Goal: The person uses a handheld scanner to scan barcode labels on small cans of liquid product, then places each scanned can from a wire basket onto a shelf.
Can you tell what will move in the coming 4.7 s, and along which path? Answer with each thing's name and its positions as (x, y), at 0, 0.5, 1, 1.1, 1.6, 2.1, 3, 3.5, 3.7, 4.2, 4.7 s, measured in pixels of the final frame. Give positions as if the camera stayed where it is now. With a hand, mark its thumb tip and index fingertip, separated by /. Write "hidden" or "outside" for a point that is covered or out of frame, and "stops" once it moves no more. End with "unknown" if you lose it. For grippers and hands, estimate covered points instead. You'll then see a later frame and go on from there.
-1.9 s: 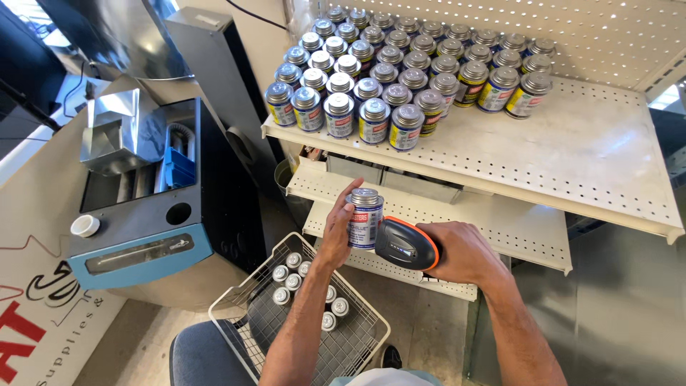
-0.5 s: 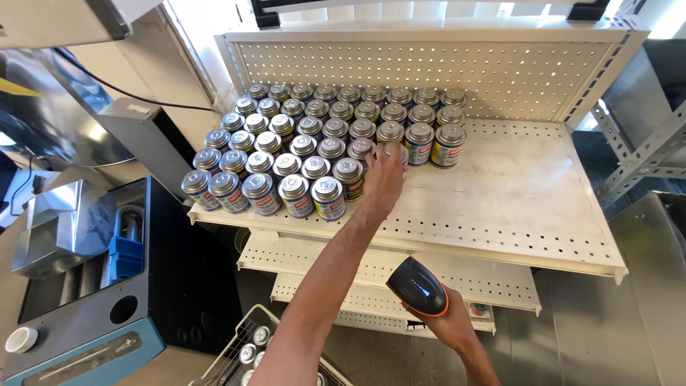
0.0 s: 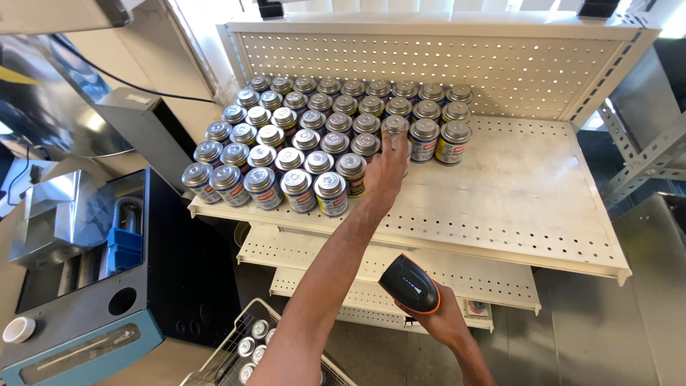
black and orange barcode scanner: (409, 284) (356, 317) (292, 368) (306, 380) outside outside (298, 356) (336, 362) (360, 356) (394, 335) (395, 336)
small can with yellow and black label: (248, 372) (248, 372) (248, 372) (248, 372) (254, 373) (221, 383) (252, 327) (285, 303) (332, 261) (389, 176) (386, 177)
left hand: (395, 172)/(401, 130) (311, 255)/(303, 242) outside/(224, 374) outside/(229, 375) (252, 383)/(246, 363) outside/(218, 372) (234, 329)/(243, 289) (281, 304)/(277, 271) (344, 271)/(321, 234) (401, 193)/(378, 160) (396, 185)/(375, 156)
right hand: (396, 303)/(405, 298) (345, 343)/(351, 322) outside outside outside outside (331, 378)/(308, 354) outside/(324, 370) outside/(351, 362) (383, 365)/(390, 349) (385, 365)/(383, 341)

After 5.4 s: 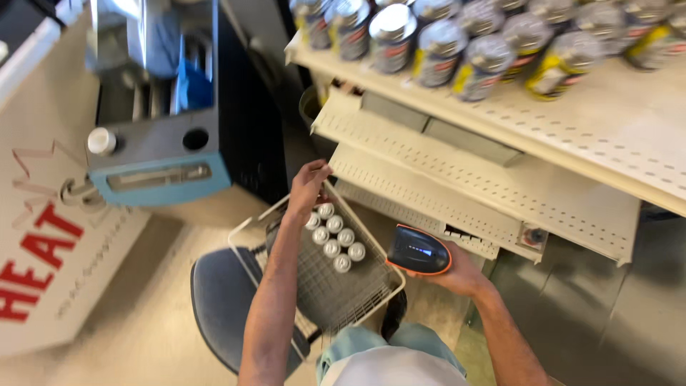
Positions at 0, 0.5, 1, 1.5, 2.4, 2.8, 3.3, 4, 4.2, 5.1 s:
black and orange barcode scanner: (419, 251) (365, 271) (364, 277) (370, 281) (428, 251) (450, 248) (441, 244) (433, 240) (434, 241) (524, 213)
small can with blue and white label: (312, 221) (312, 221) (300, 208) (278, 215) (371, 202) (384, 208) (385, 202) (387, 205) (390, 206) (540, 103)
left hand: (329, 167)/(325, 164) (291, 232)/(293, 213) (296, 229)/(306, 201) (285, 222)/(275, 207) (366, 209)/(360, 161) (401, 214)/(386, 180) (393, 206)/(387, 181) (407, 199)/(388, 169) (409, 201)/(390, 168) (551, 132)/(540, 67)
right hand: (410, 282)/(406, 262) (354, 290)/(352, 252) (353, 279)/(355, 275) (363, 298)/(364, 276) (443, 283)/(427, 240) (459, 281)/(445, 238) (453, 277)/(437, 232) (454, 272)/(446, 251) (453, 271)/(446, 249) (503, 236)/(514, 217)

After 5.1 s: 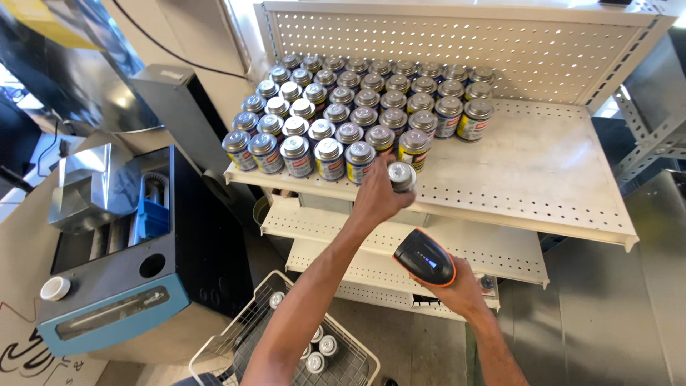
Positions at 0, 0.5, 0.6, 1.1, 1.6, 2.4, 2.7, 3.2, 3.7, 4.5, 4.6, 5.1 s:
black and orange barcode scanner: (424, 258) (428, 259) (427, 258) (420, 259) (383, 278) (339, 366) (333, 370) (331, 365) (341, 316) (387, 282) stops
small can with blue and white label: (400, 180) (399, 166) (399, 166) (398, 163) stops
small can with blue and white label: (278, 322) (278, 322) (278, 322) (278, 322) (278, 322) (278, 322) (280, 319) (259, 323) (283, 284) (340, 254) stops
left hand: (415, 197)/(394, 158) (415, 177)/(392, 147) (412, 177)/(394, 146) (409, 183)/(396, 141) (300, 254)/(303, 241) (272, 347)/(279, 315) (275, 342)/(281, 310) (268, 333)/(253, 316) (276, 287)/(287, 270) (325, 249)/(342, 229) stops
right hand: (416, 281)/(420, 264) (422, 283)/(422, 264) (421, 281)/(422, 264) (414, 284)/(413, 265) (374, 305)/(376, 286) (340, 385)/(335, 359) (326, 381)/(331, 375) (328, 385)/(328, 362) (341, 338)/(334, 305) (407, 306)/(395, 284) (403, 304)/(392, 284) (406, 305)/(394, 289)

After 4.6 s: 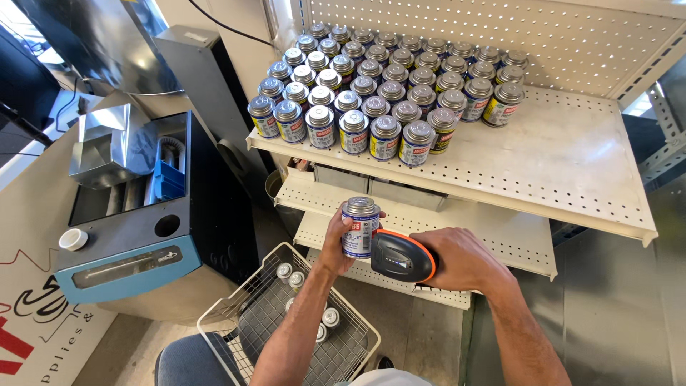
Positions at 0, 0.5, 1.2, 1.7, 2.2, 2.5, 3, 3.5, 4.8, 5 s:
black and orange barcode scanner: (403, 256) (404, 260) (460, 258) (481, 254) (487, 246) (485, 247) (454, 250) (360, 281) (345, 318) (342, 296)
small can with blue and white label: (360, 227) (359, 228) (429, 210) (497, 140) (485, 118) (480, 118) hidden hidden hidden hidden
small can with blue and white label: (300, 314) (300, 314) (300, 314) (300, 314) (300, 314) (300, 314) (300, 314) (300, 314) (280, 302) (285, 293)
left hand: (347, 220)/(362, 204) (349, 221)/(363, 206) (443, 222)/(428, 177) (503, 154)/(493, 118) (480, 129)/(487, 104) (477, 130)/(484, 104) (463, 122)/(471, 104) (295, 253)/(292, 244) (277, 303)/(271, 293) (278, 299)/(269, 276)
right hand: (421, 280)/(411, 261) (424, 281)/(413, 266) (448, 277)/(453, 249) (469, 269)/(479, 267) (475, 258)/(480, 251) (473, 260)/(482, 258) (438, 267)/(437, 233) (357, 305)/(352, 284) (344, 333)/(345, 318) (339, 318)/(336, 289)

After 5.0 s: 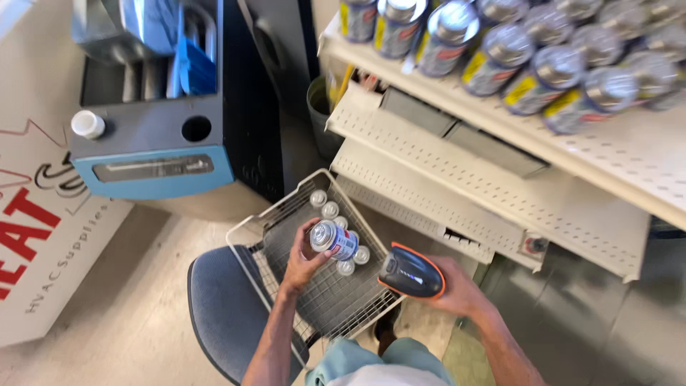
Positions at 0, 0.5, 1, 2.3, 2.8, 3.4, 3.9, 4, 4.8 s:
black and orange barcode scanner: (412, 272) (471, 271) (506, 281) (616, 249) (621, 250) (594, 250) (452, 262) (429, 263) (405, 301)
small can with blue and white label: (333, 240) (425, 231) (451, 226) outside (674, 103) (665, 105) stops
left hand: (331, 252)/(320, 221) (409, 214)/(425, 187) (435, 210)/(449, 184) outside (680, 121)/outside (678, 133)/outside (317, 214)/(318, 198) (314, 223)/(311, 210) (309, 214)/(324, 188)
right hand: (406, 298)/(404, 261) (495, 305)/(474, 265) (532, 316)/(513, 285) (585, 265)/(600, 257) (594, 266)/(605, 257) (577, 277)/(583, 262) (444, 287)/(443, 261) (426, 293)/(426, 269) (405, 305)/(407, 305)

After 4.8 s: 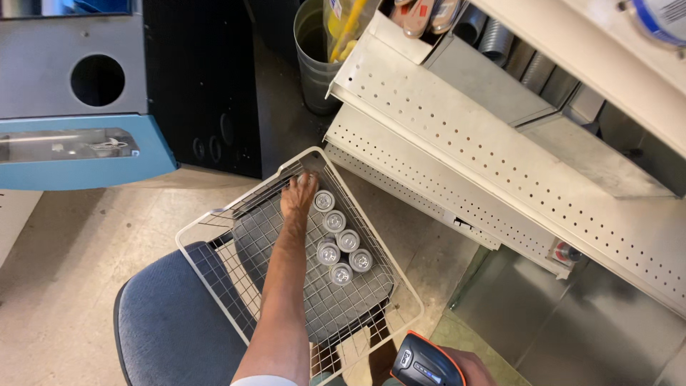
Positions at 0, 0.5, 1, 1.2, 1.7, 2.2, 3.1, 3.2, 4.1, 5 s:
black and orange barcode scanner: (427, 365) (435, 369) outside outside outside outside outside outside outside (426, 382)
small can with blue and white label: (309, 179) (293, 216) (459, 344) outside outside outside outside outside outside hidden
left hand: (294, 207)/(315, 171) (310, 230)/(281, 195) (474, 378)/(462, 262) outside/(684, 332) outside outside outside outside (362, 244)/(367, 221) (318, 269)/(325, 233)
right hand: (428, 375)/(428, 368) outside/(427, 355) outside outside outside outside outside outside outside outside/(421, 377)

